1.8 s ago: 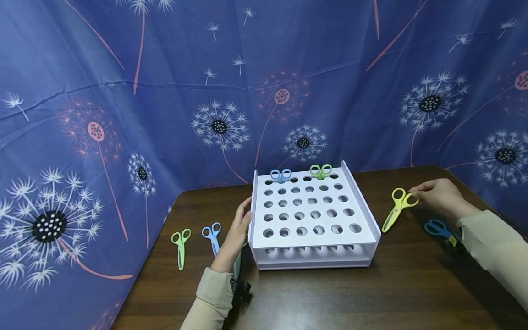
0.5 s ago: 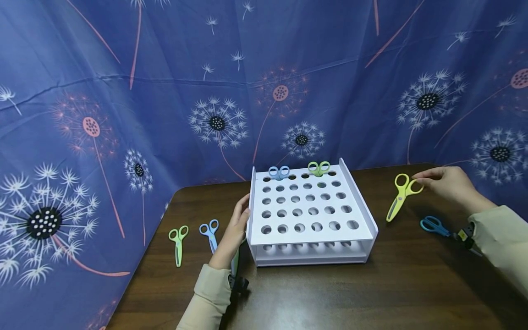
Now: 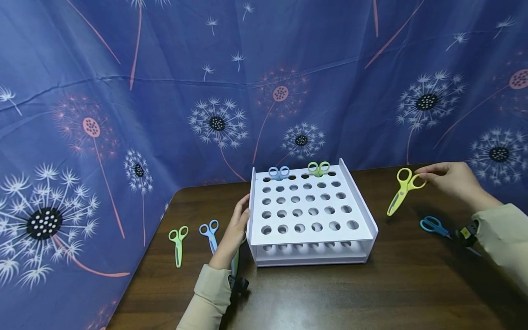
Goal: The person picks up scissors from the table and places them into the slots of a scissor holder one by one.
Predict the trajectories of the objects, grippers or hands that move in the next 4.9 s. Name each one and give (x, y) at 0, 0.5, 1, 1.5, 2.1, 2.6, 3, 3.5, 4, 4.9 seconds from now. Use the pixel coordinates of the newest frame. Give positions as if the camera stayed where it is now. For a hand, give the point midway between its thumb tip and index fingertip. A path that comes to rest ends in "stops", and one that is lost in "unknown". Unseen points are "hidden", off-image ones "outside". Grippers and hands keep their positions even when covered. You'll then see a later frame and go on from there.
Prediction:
yellow scissors: (403, 190) (404, 188) (405, 182) (403, 179) (402, 173) (401, 168) (399, 165) (391, 163) (384, 162) (371, 152)
right hand: (426, 173) (427, 171) (427, 164) (426, 161) (427, 154) (426, 149) (425, 147) (417, 143) (408, 142) (393, 133)

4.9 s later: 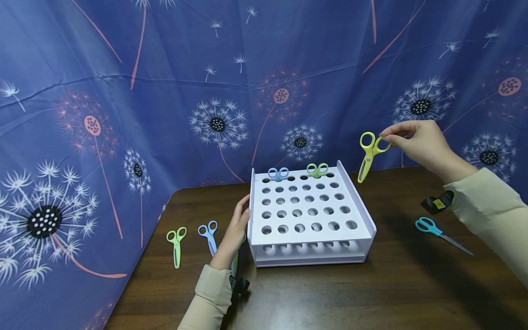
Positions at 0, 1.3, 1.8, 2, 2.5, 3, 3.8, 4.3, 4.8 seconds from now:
yellow scissors: (370, 154) (339, 156) (333, 160) (329, 161) (321, 162) (314, 163) (310, 169) (308, 173) (307, 176)
right hand: (391, 135) (354, 134) (347, 138) (343, 139) (335, 143) (329, 145) (323, 153) (320, 159) (319, 165)

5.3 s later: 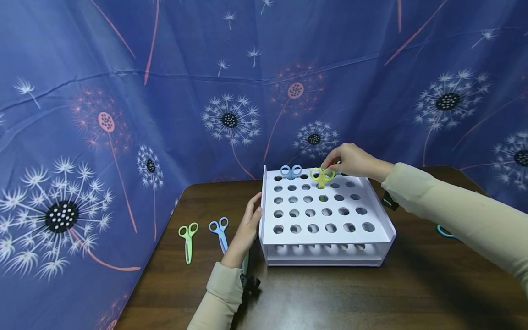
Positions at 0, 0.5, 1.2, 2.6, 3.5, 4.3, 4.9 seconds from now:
right hand: (333, 170) (332, 176) (336, 170) (379, 171) (423, 182) (450, 201) (450, 212)

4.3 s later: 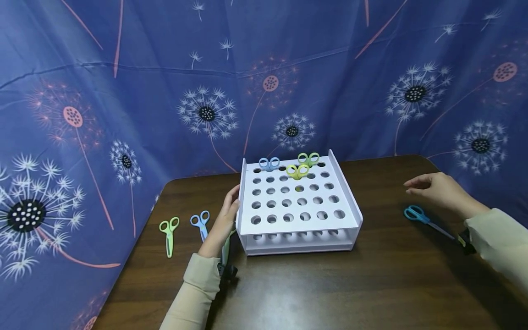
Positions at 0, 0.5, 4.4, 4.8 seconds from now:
teal-handled scissors with metal blades: (426, 220) (426, 220) (425, 208) (422, 197)
right hand: (414, 189) (414, 198) (437, 196) (432, 184)

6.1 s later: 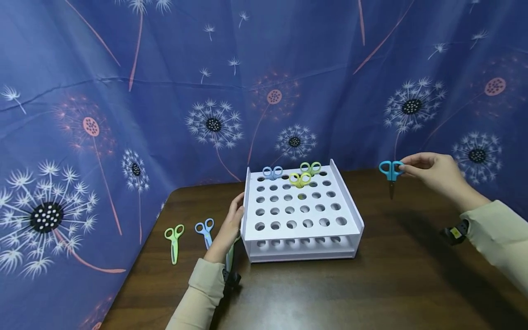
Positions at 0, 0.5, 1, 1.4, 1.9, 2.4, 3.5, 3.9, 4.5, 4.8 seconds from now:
teal-handled scissors with metal blades: (392, 175) (380, 168) (372, 160) (365, 156) (352, 155) (339, 154) (325, 167) (323, 169) (320, 177) (318, 180)
right hand: (408, 165) (397, 156) (389, 148) (381, 146) (368, 142) (354, 141) (339, 155) (336, 158) (331, 166) (328, 170)

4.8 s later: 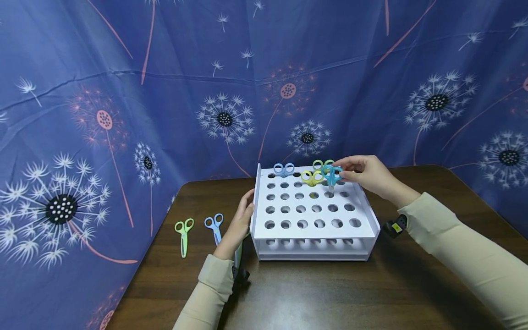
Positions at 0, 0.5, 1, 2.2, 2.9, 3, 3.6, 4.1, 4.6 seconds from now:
teal-handled scissors with metal blades: (332, 179) (331, 182) (332, 184) (329, 188) stops
right hand: (342, 169) (342, 173) (343, 176) (340, 181) (340, 182) (340, 182) (338, 182) (340, 184) (338, 187)

